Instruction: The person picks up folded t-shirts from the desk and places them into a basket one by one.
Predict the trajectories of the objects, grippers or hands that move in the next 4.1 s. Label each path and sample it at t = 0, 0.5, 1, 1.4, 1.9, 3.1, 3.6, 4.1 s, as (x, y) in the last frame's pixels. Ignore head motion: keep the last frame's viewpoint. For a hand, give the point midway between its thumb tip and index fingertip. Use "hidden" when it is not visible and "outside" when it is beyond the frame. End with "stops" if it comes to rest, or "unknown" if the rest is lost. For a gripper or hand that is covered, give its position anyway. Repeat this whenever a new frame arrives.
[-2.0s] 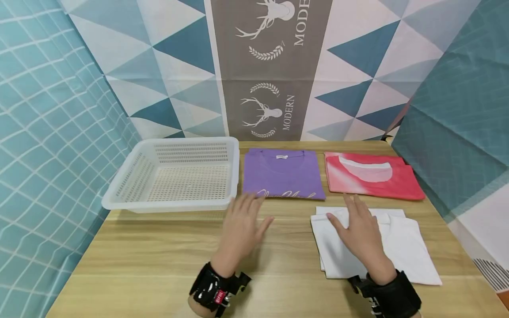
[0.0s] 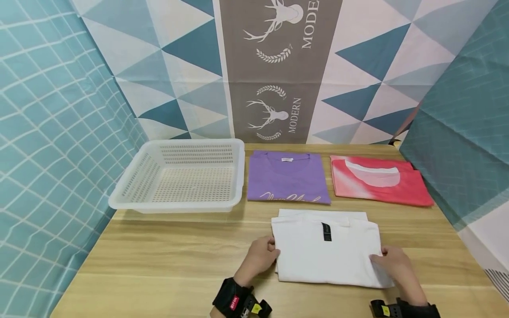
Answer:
white folded t-shirt: (328, 248) (300, 247) (285, 250) stops
left hand: (274, 249) (246, 251) (229, 257) (227, 252) (227, 244) (237, 230) stops
right hand: (374, 262) (344, 258) (329, 260) (328, 257) (328, 244) (323, 233) (328, 230) (328, 231)

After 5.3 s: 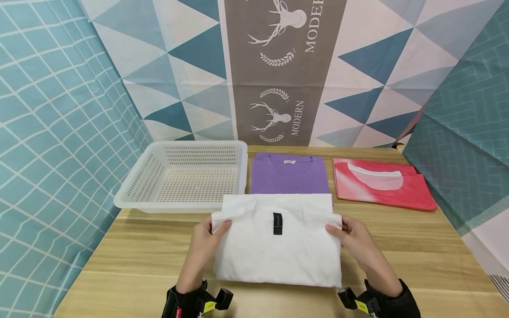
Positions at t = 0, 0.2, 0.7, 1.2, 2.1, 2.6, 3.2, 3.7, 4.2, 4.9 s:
white folded t-shirt: (278, 239) (274, 237) (264, 230) (257, 225) (236, 214) (225, 209) (215, 203) (205, 199) (196, 190) (186, 171)
left hand: (223, 223) (219, 221) (209, 215) (202, 210) (180, 199) (167, 195) (158, 191) (147, 186) (138, 174) (129, 156)
right hand: (324, 225) (321, 222) (310, 216) (303, 211) (282, 202) (272, 199) (261, 193) (252, 189) (242, 177) (232, 159)

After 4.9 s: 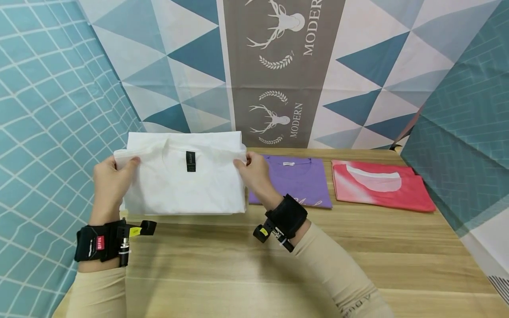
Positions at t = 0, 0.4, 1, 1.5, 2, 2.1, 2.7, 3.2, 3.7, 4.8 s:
white folded t-shirt: (185, 173) (179, 169) (177, 165) (177, 168) (179, 172) (180, 174) (182, 180) (182, 182) (183, 183) (187, 185)
left hand: (128, 158) (121, 152) (119, 148) (121, 155) (126, 162) (127, 164) (128, 174) (131, 180) (137, 180) (144, 181)
right hand: (232, 160) (226, 156) (222, 155) (221, 160) (220, 164) (219, 166) (217, 174) (216, 180) (215, 179) (212, 186)

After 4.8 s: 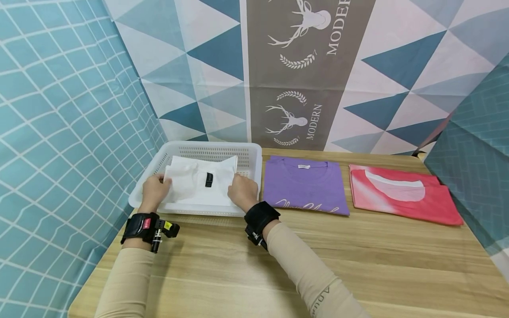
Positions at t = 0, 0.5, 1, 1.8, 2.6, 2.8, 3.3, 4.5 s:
left hand: (160, 179) (161, 179) (159, 176) (214, 167) (292, 200) (283, 204) (263, 198) (263, 203)
right hand: (227, 186) (227, 188) (229, 176) (256, 171) (325, 190) (336, 197) (346, 208) (344, 212)

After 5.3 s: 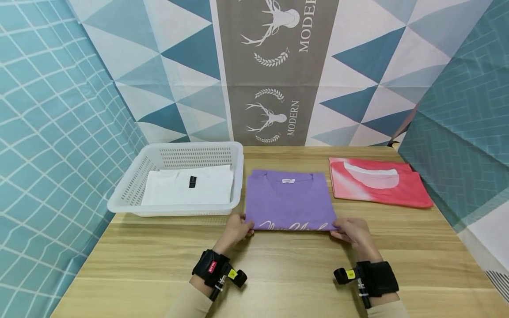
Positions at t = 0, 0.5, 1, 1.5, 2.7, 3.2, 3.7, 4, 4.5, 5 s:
purple folded t-shirt: (289, 201) (290, 203) (291, 203) (290, 207) (288, 238) (287, 250) stops
left hand: (245, 222) (245, 215) (245, 204) (243, 209) (237, 245) (235, 255) (240, 227) (240, 218) stops
right hand: (329, 226) (330, 222) (328, 210) (326, 214) (333, 246) (333, 259) (326, 242) (322, 234) (318, 230) (319, 228)

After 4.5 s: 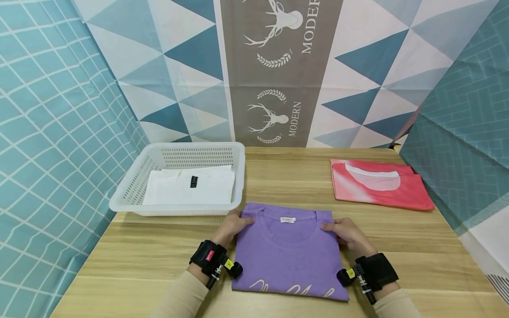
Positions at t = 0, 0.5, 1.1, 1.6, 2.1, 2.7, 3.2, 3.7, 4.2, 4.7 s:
purple folded t-shirt: (289, 251) (289, 251) (289, 250) (290, 250) (291, 250) (294, 250) (296, 251) (296, 248) (291, 241) (280, 230)
left hand: (244, 215) (244, 218) (247, 221) (250, 224) (250, 225) (247, 227) (246, 230) (244, 227) (238, 223) (224, 212)
right hand: (320, 232) (320, 230) (322, 225) (324, 224) (328, 225) (334, 227) (337, 229) (340, 230) (338, 225) (329, 211)

